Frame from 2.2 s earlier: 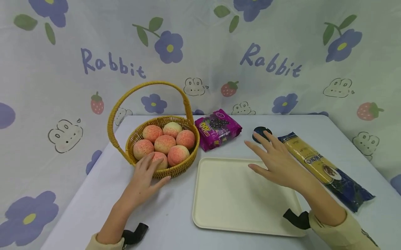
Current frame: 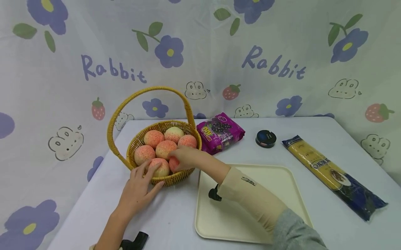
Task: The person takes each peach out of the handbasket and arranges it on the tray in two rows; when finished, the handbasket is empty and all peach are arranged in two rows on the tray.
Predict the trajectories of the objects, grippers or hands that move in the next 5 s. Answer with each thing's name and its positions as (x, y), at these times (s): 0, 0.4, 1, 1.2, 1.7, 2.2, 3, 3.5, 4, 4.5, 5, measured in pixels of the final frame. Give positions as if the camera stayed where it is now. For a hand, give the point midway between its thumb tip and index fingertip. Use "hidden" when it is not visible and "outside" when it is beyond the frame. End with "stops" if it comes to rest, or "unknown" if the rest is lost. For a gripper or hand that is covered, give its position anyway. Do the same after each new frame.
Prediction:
pink peach: (177, 162) (177, 162) (175, 160) (174, 159) (174, 157) (175, 153) (184, 149) (197, 150) (212, 155) (232, 159) (231, 166)
right hand: (166, 166) (166, 166) (161, 158) (159, 161) (160, 163) (161, 157) (173, 150) (186, 151) (201, 156) (220, 160) (220, 168)

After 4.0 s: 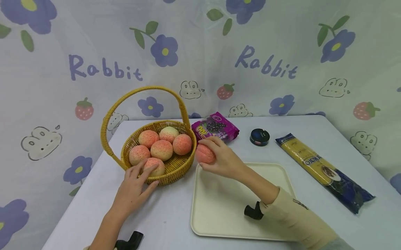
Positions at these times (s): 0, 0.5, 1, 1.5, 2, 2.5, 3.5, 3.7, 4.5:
pink peach: (206, 153) (226, 157) (225, 164) (218, 168) stops
right hand: (196, 155) (214, 159) (214, 166) (209, 168) (211, 163) (206, 161) (162, 169) (157, 169) (145, 167)

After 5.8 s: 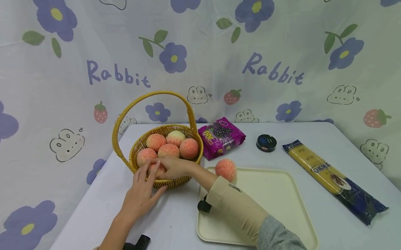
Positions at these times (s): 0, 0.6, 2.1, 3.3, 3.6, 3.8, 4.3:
pink and cream peach: (158, 171) (159, 168) (180, 151) (221, 148) (232, 148) (239, 151) (249, 164)
right hand: (145, 172) (147, 169) (171, 147) (211, 149) (223, 150) (229, 152) (240, 163)

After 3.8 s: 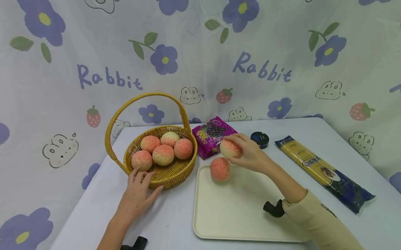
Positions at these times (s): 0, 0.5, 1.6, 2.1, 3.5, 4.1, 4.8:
pink and cream peach: (231, 148) (242, 161) (245, 170) stops
right hand: (223, 150) (233, 160) (232, 164) (214, 159) (176, 158) (177, 155) (174, 154)

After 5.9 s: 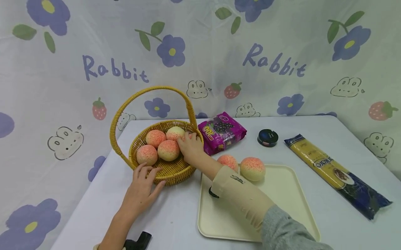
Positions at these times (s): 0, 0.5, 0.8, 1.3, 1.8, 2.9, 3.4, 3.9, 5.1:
pink peach: (189, 144) (189, 144) (189, 143) (189, 143) (188, 140) (189, 144) (197, 146) (210, 147) (256, 142)
right hand: (177, 148) (177, 148) (177, 147) (176, 146) (174, 146) (176, 147) (187, 148) (200, 148) (248, 141)

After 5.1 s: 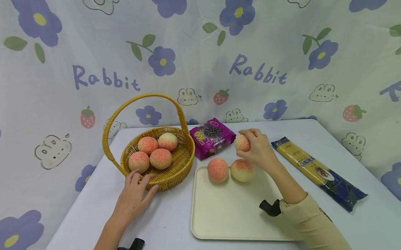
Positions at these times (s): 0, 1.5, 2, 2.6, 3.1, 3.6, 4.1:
pink peach: (244, 143) (264, 169) stops
right hand: (237, 142) (256, 169) (256, 170) (255, 167) (240, 160) (218, 156) (206, 156)

